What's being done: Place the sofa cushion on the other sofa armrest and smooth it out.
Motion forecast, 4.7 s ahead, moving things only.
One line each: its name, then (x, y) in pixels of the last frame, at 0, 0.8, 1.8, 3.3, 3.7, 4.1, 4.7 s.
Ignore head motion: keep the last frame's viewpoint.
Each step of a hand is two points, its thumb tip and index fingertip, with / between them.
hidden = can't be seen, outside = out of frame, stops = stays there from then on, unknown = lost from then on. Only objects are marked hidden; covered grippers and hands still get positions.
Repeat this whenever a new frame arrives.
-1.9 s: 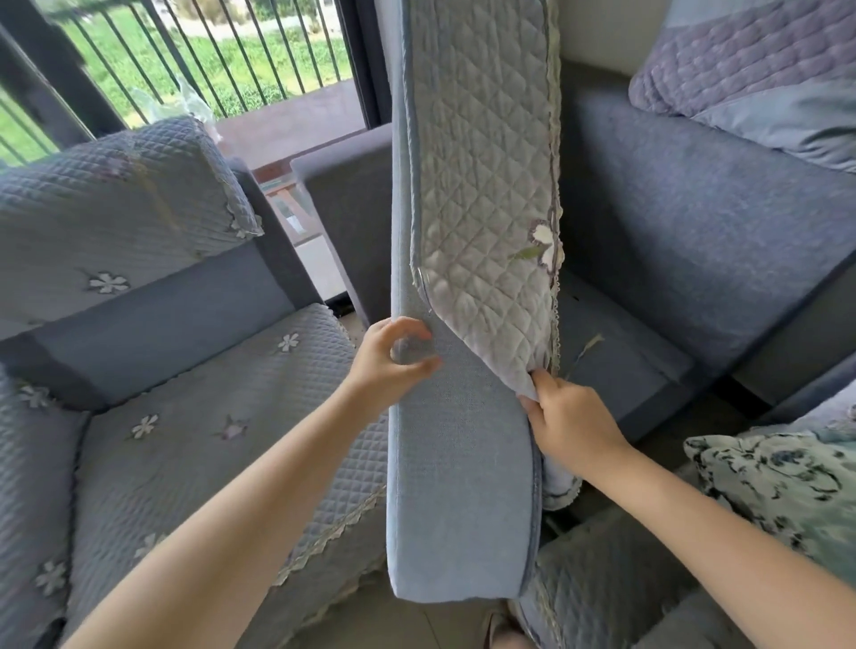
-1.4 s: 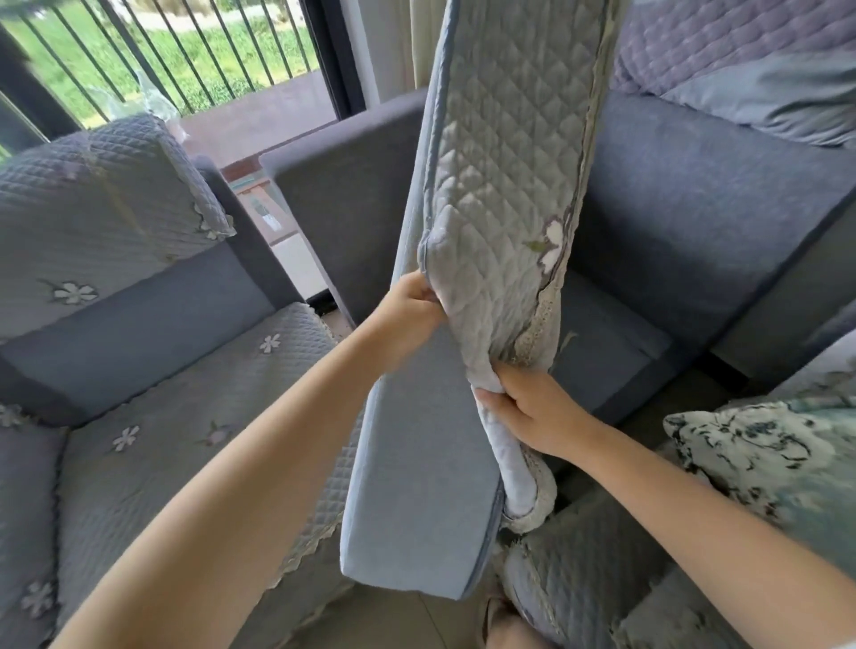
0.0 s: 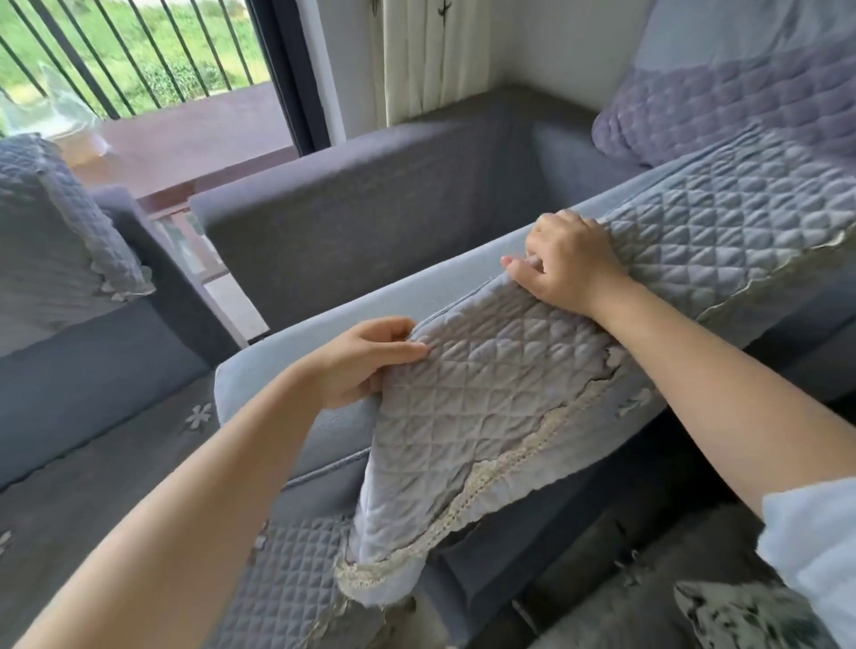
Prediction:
blue-gray sofa seat cushion: (415, 301) (401, 329) (378, 365) (339, 391) (324, 394) (339, 397) (334, 438)
gray quilted floral cushion cover: (562, 355) (543, 364) (537, 434) (503, 469) (475, 483) (427, 530) (391, 519)
left hand: (432, 350)/(423, 351) (418, 422)/(424, 423) (359, 549)/(370, 531) (329, 565)/(287, 567) (284, 571)/(262, 587) (272, 517)/(236, 567) (254, 564)/(211, 593)
right hand: (498, 259)/(538, 274) (471, 231)/(516, 254) (481, 254)/(528, 260) (375, 368)/(373, 317) (367, 365)/(370, 314) (337, 348)/(366, 334) (239, 378)/(284, 374)

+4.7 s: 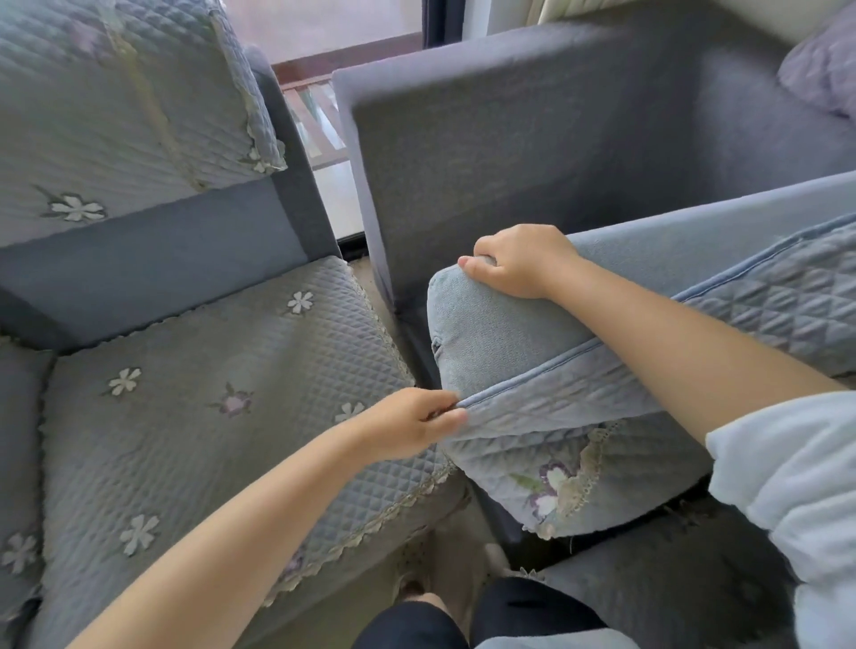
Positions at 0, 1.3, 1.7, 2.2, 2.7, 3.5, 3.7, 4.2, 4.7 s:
blue-gray sofa seat cushion: (535, 328) (811, 290) (621, 245) (841, 306) (621, 265) (611, 231) (826, 275) (835, 287) (830, 300)
gray quilted floral cushion cover: (622, 401) (736, 410) (755, 392) (725, 407) (719, 388) (703, 344) (709, 355) (695, 364) (693, 376)
left hand: (469, 418)/(436, 432) (574, 258)/(532, 269) (576, 255)/(528, 288) (558, 297)/(523, 301) (571, 246)/(551, 272) (532, 201)/(510, 237) (559, 183)/(572, 219) (539, 195)/(552, 244) (503, 288)/(533, 275)
right hand: (459, 253)/(486, 261) (617, 330)/(678, 332) (636, 264)/(698, 277) (646, 260)/(675, 293) (690, 217)/(695, 283) (682, 208)/(711, 251) (679, 212)/(714, 247) (646, 252)/(665, 279) (639, 245)/(680, 281)

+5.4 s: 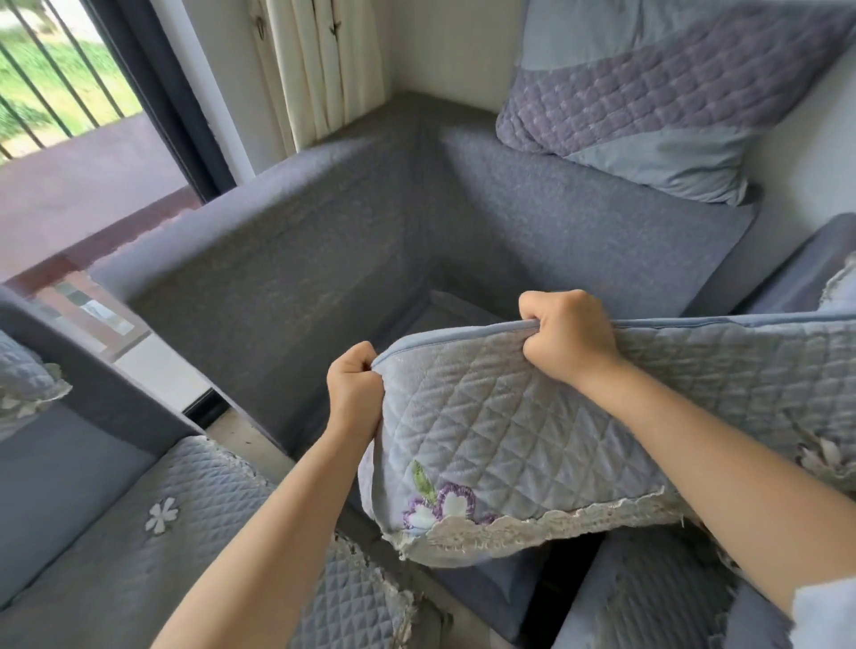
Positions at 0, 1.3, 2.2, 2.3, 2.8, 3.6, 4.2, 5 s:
blue-gray sofa seat cushion: (642, 322) (425, 316) (443, 320) (451, 317) (472, 282) (469, 272) (394, 269) (300, 300)
gray quilted floral cushion cover: (588, 435) (623, 435) (613, 438) (607, 446) (591, 414) (590, 392) (543, 392) (460, 405)
left hand: (373, 391)/(369, 379) (587, 316)/(568, 315) (403, 432)/(415, 411) (380, 413)/(395, 407) (398, 300)/(408, 282) (399, 293)/(405, 292) (385, 311)/(363, 288) (288, 425)/(274, 425)
right hand: (545, 338)/(545, 334) (725, 311)/(714, 326) (619, 335)/(662, 333) (605, 360)/(657, 340) (603, 321)/(601, 315) (584, 280)/(635, 298) (501, 281)/(516, 271) (365, 275)/(391, 278)

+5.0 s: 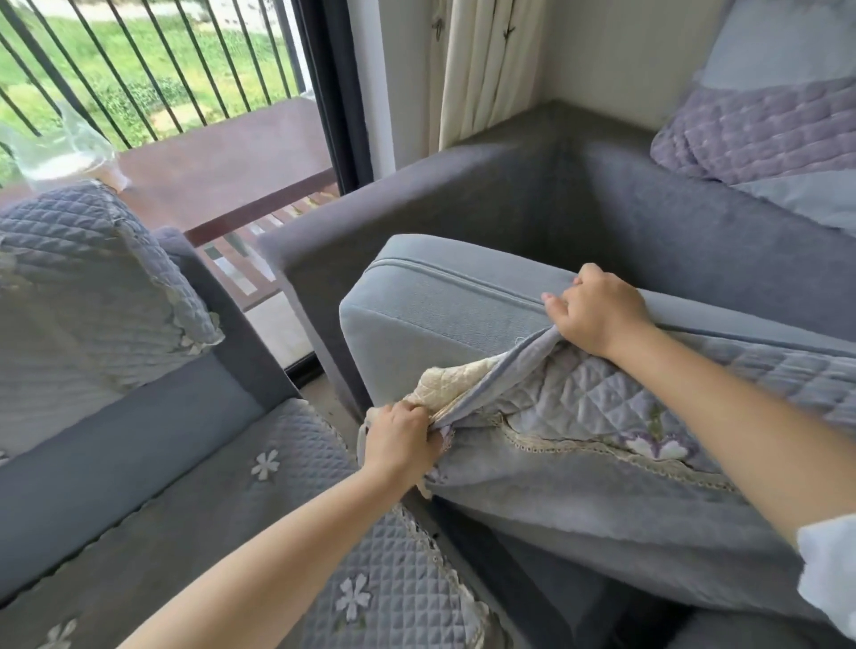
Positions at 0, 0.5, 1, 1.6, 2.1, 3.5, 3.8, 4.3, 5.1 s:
blue-gray sofa seat cushion: (468, 301) (440, 331) (405, 372) (532, 343) (522, 337) (449, 285) (417, 303) (355, 326) (355, 326)
gray quilted floral cushion cover: (629, 442) (534, 456) (464, 478) (443, 433) (460, 431) (526, 404) (505, 420) (453, 435) (447, 442)
left hand: (438, 419)/(419, 415) (350, 379)/(337, 388) (304, 366)/(293, 406) (358, 273)/(331, 311) (353, 270)/(333, 304) (378, 300)/(374, 292) (316, 332)/(338, 317) (299, 373)/(313, 360) (294, 353)/(301, 357)
right hand: (546, 288)/(561, 295) (453, 302)/(476, 275) (352, 318)/(370, 284) (376, 301)/(367, 294) (362, 318)/(403, 313) (493, 265)/(521, 302) (457, 272)/(469, 292) (370, 296)/(398, 322) (369, 298)/(401, 326)

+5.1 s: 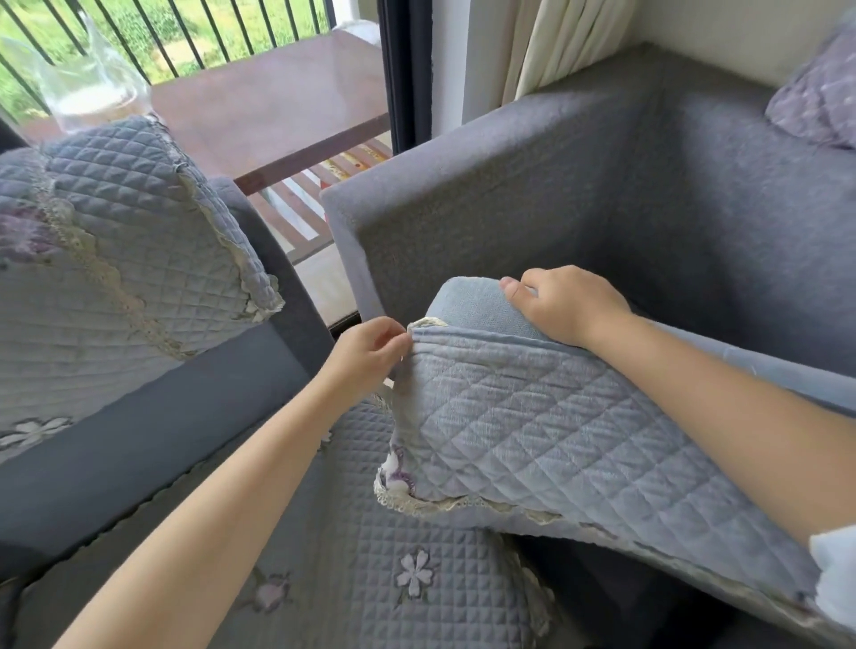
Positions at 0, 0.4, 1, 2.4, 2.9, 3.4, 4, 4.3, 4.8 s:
blue-gray sofa seat cushion: (481, 308) (485, 319) (492, 321) (528, 223) (676, 256) (677, 250) (688, 250) (686, 243) (649, 339)
gray quilted floral cushion cover: (588, 448) (591, 466) (577, 444) (599, 353) (607, 355) (614, 348) (607, 342) (601, 331) (649, 339)
left hand: (400, 333)/(407, 338) (416, 332)/(412, 359) (424, 279)/(408, 322) (476, 189)/(472, 230) (472, 192)/(472, 233) (478, 216)/(496, 242) (484, 177)/(486, 210) (501, 176)/(495, 205) (466, 219)/(490, 243)
right hand: (502, 275)/(538, 311) (497, 285)/(534, 319) (468, 277)/(492, 297) (520, 238)/(571, 251) (515, 220)/(572, 227) (537, 189)/(562, 225) (540, 197)/(579, 231) (536, 192)/(579, 221) (587, 132)/(596, 148)

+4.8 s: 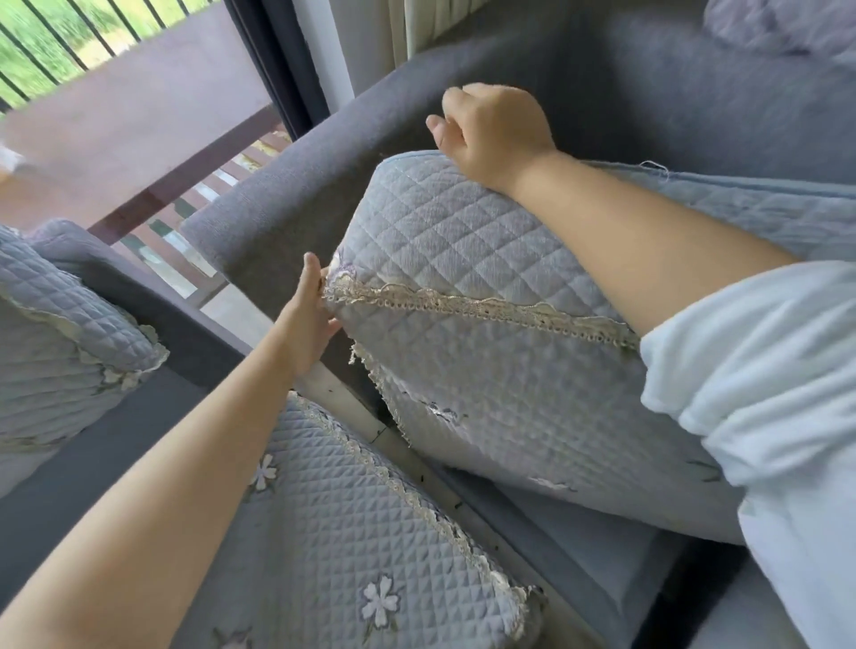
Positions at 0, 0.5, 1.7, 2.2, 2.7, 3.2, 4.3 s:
blue-gray sofa seat cushion: (562, 361) (618, 365) (583, 343) (598, 405) (598, 420) (571, 454) (540, 457)
gray quilted floral cushion cover: (562, 361) (618, 365) (583, 343) (598, 405) (598, 420) (571, 454) (540, 457)
left hand: (310, 250)/(365, 264) (381, 290)/(352, 271) (523, 460)/(504, 457) (547, 496)/(555, 485) (569, 494)/(562, 471) (543, 577)/(543, 558) (558, 590)/(507, 603)
right hand: (433, 111)/(459, 126) (545, 282)/(523, 175) (657, 482)/(660, 485) (669, 519)/(662, 502) (664, 511)/(663, 494) (653, 611)/(642, 577) (677, 613)/(687, 619)

